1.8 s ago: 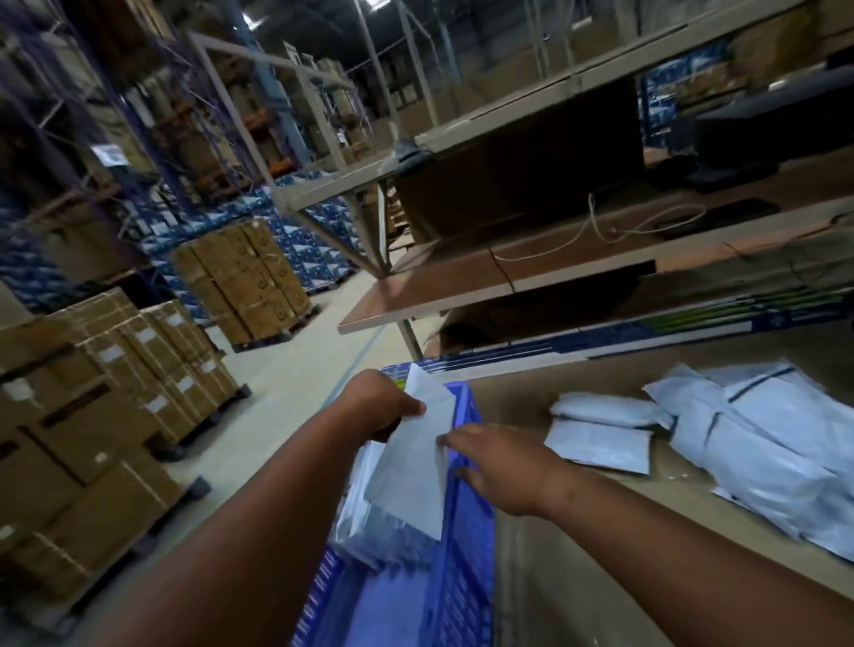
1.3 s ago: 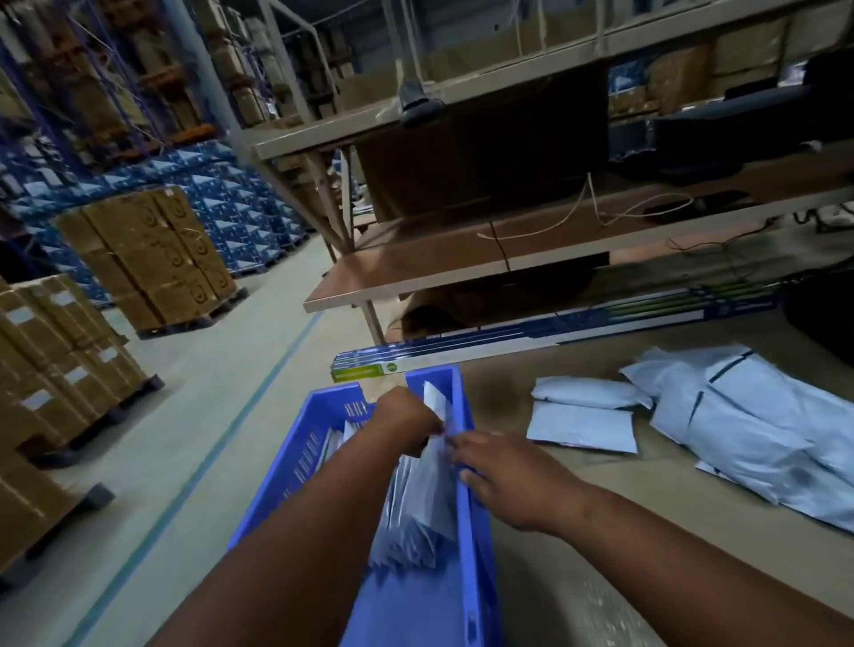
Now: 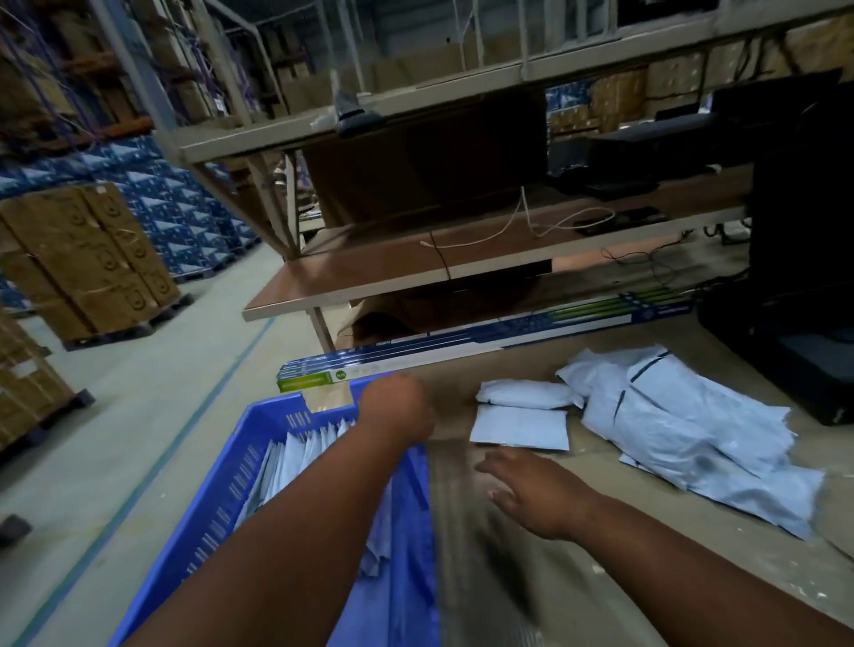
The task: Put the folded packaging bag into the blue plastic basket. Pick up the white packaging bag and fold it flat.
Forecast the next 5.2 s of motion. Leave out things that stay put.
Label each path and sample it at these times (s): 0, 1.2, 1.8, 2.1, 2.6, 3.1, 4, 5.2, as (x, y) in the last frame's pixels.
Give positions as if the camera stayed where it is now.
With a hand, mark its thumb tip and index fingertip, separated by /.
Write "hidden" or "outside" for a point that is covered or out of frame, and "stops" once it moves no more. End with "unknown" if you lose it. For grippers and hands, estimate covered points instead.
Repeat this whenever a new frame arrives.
white packaging bag: (520, 427) (538, 436) (626, 584) (656, 610) (649, 612) (651, 618) (632, 606) (643, 613)
left hand: (421, 411)/(412, 402) (530, 448)/(530, 430) (671, 627)/(648, 596) outside/(677, 625) (670, 602)/(643, 552) (673, 604)/(645, 547) (634, 628)/(606, 564) outside/(614, 609)
right hand: (492, 494)/(479, 467) (594, 506)/(592, 484) (656, 567)/(632, 547) (694, 587)/(660, 564) (675, 579)/(652, 542) (677, 589)/(651, 541) (642, 608)/(619, 554) outside/(625, 604)

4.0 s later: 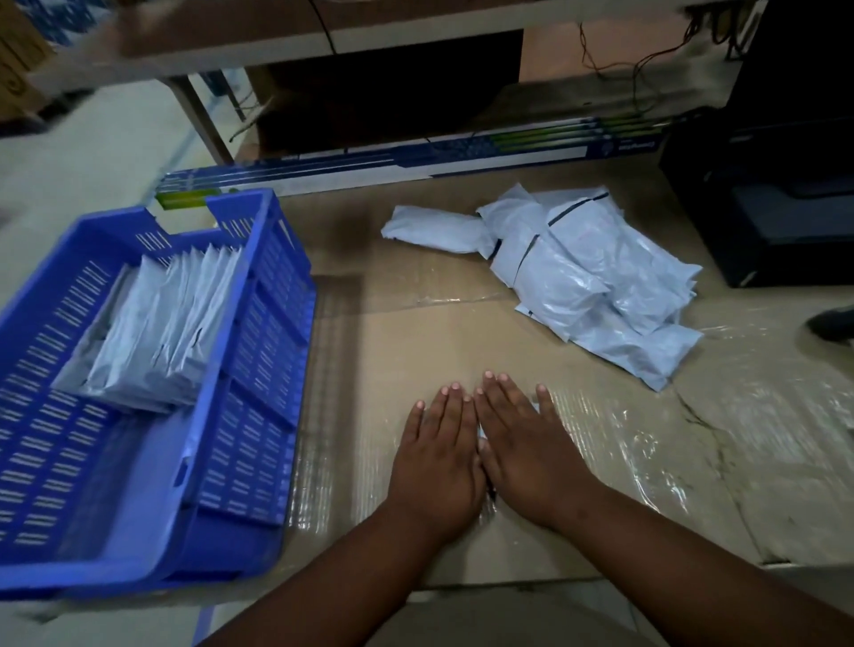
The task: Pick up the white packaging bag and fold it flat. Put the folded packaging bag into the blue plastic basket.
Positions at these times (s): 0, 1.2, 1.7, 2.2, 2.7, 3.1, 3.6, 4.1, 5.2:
white packaging bag: (479, 438) (493, 448) (523, 458) (510, 438) (511, 453) (517, 444) (384, 359) (153, 270) (240, 329)
left hand: (474, 455)/(466, 403) (488, 532)/(457, 441) (561, 510)/(529, 421) (485, 464)/(485, 413) (469, 442)/(452, 392) (495, 463)/(481, 394) (376, 324)/(352, 319) (171, 240)/(132, 248) (245, 285)/(244, 270)
right hand: (486, 440)/(482, 394) (479, 506)/(471, 436) (543, 478)/(539, 415) (503, 474)/(488, 418) (532, 447)/(529, 387) (529, 464)/(537, 396) (422, 409)/(413, 366) (234, 348)/(233, 320) (207, 340)/(220, 312)

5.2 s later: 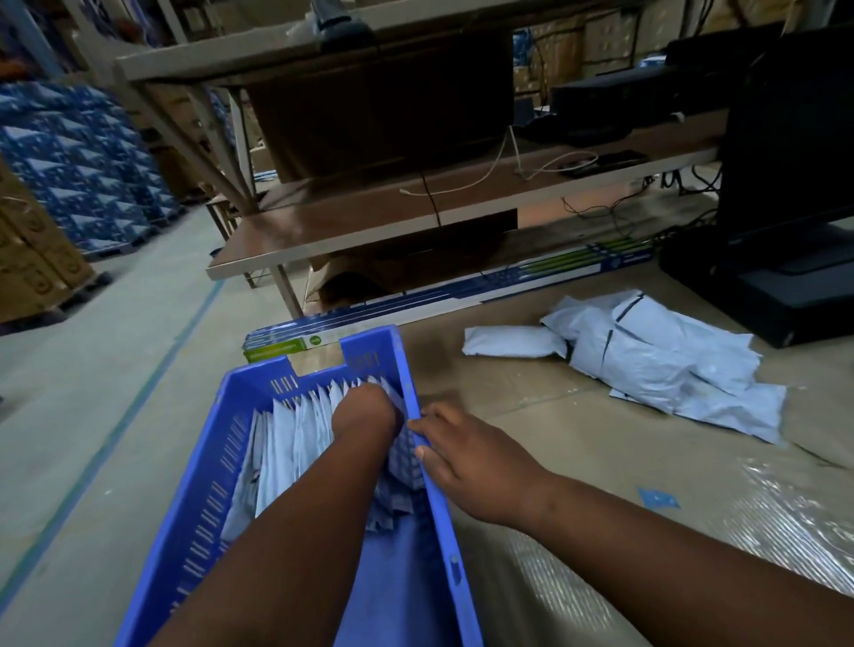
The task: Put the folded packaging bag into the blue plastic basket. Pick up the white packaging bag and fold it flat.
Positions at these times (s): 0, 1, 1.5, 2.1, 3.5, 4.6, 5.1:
white packaging bag: (514, 341) (514, 341) (518, 340) (520, 373) (628, 549) (639, 544) (640, 538)
left hand: (389, 408)/(379, 397) (553, 361)/(540, 354) (540, 354)/(532, 326) (527, 382)/(524, 358) (671, 531)/(639, 482) (661, 532)/(627, 480) (648, 545)/(615, 493)
right hand: (420, 449)/(412, 425) (626, 398)/(610, 381) (608, 415)/(593, 409) (602, 416)/(589, 393) (675, 512)/(646, 478) (663, 508)/(635, 469) (651, 526)/(621, 485)

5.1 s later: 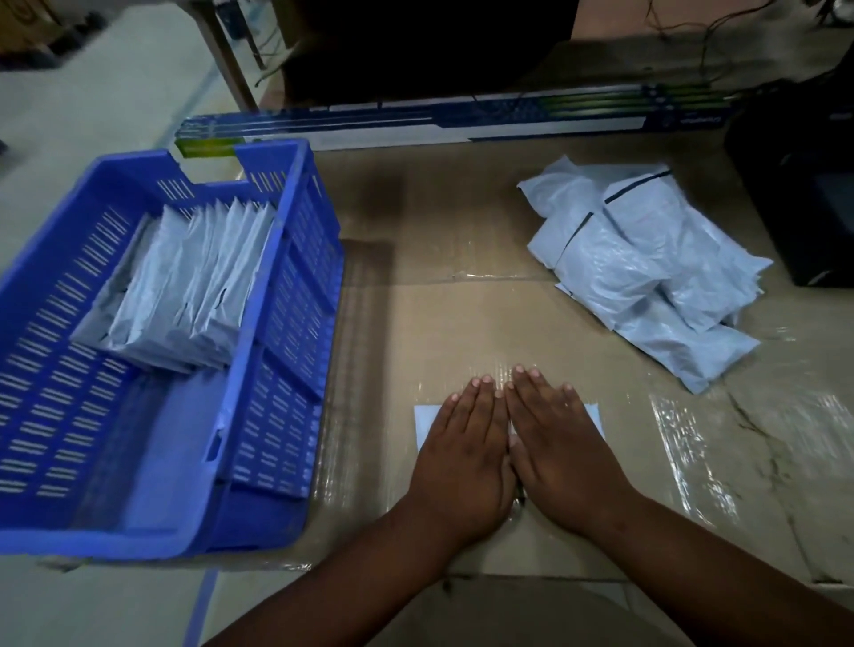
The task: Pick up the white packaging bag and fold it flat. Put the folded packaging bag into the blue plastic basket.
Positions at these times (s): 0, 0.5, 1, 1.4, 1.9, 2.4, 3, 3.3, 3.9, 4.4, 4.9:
white packaging bag: (508, 440) (498, 447) (517, 451) (520, 453) (516, 452) (514, 451) (522, 448) (530, 454) (534, 429) (343, 254) (96, 235)
left hand: (504, 451)/(498, 396) (490, 458)/(460, 392) (472, 518)/(453, 439) (483, 518)/(456, 435) (548, 518)/(543, 433) (496, 489)/(483, 422) (513, 479)/(511, 416) (473, 481)/(444, 404) (518, 412)/(484, 387) (352, 216)/(318, 211) (156, 188)/(109, 196)
right hand: (518, 435)/(514, 388) (508, 437)/(509, 388) (484, 498)/(471, 436) (491, 499)/(480, 430) (547, 491)/(555, 425) (512, 483)/(521, 416) (516, 474)/(517, 412) (587, 471)/(596, 406) (585, 481)/(576, 471) (378, 335)/(356, 311) (240, 253)/(238, 243)

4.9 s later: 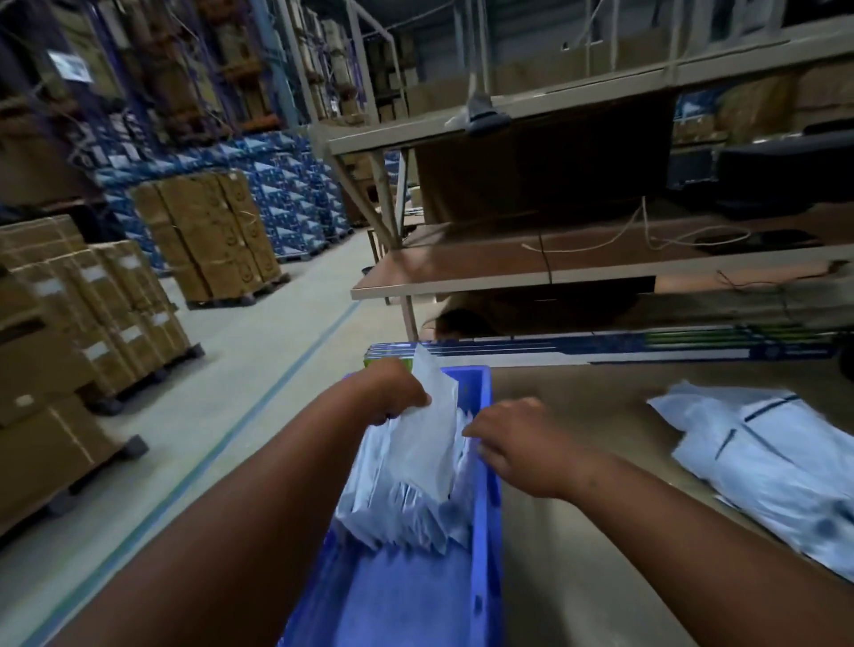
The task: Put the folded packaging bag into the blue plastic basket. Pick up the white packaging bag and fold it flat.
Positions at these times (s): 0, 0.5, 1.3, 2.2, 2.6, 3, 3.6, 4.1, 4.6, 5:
white packaging bag: (427, 430) (463, 473) (462, 473) hidden hidden hidden hidden hidden hidden hidden
white packaging bag with black strip: (817, 538) (817, 538) (817, 538) outside outside outside outside outside outside (751, 635)
left hand: (426, 400)/(401, 404) (470, 421)/(463, 424) (476, 396)/(474, 390) outside/(842, 541) outside/(853, 599) outside/(754, 635) outside/(769, 640) outside/(771, 644) outside/(705, 640) outside/(729, 639)
right hand: (484, 446)/(471, 439) (504, 472)/(473, 443) (521, 458)/(498, 428) outside outside outside outside/(783, 640) outside/(781, 638) outside/(799, 641) outside

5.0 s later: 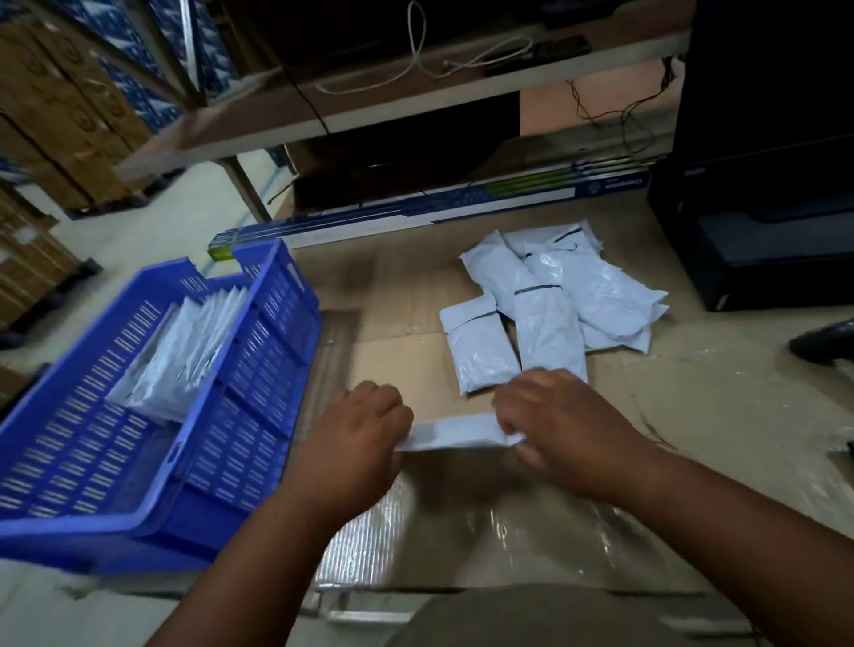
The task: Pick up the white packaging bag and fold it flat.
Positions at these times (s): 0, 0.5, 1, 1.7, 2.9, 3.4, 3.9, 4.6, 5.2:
white packaging bag with black strip: (454, 432) (472, 480) (447, 483) (444, 483) (389, 502) (388, 531) (379, 527) (400, 516) (398, 519)
left hand: (400, 451)/(398, 441) (451, 475)/(449, 464) (490, 478)/(478, 433) (487, 478)/(478, 433) (444, 498)/(428, 443) (404, 538)/(392, 477) (402, 538)/(391, 475) (472, 544)/(472, 476) (436, 529)/(427, 468)
right hand: (521, 442)/(512, 432) (509, 453)/(501, 420) (501, 475)/(498, 429) (499, 473)/(495, 429) (454, 476)/(455, 430) (415, 528)/(415, 472) (414, 530)/(416, 472) (479, 520)/(492, 463) (454, 527)/(468, 464)

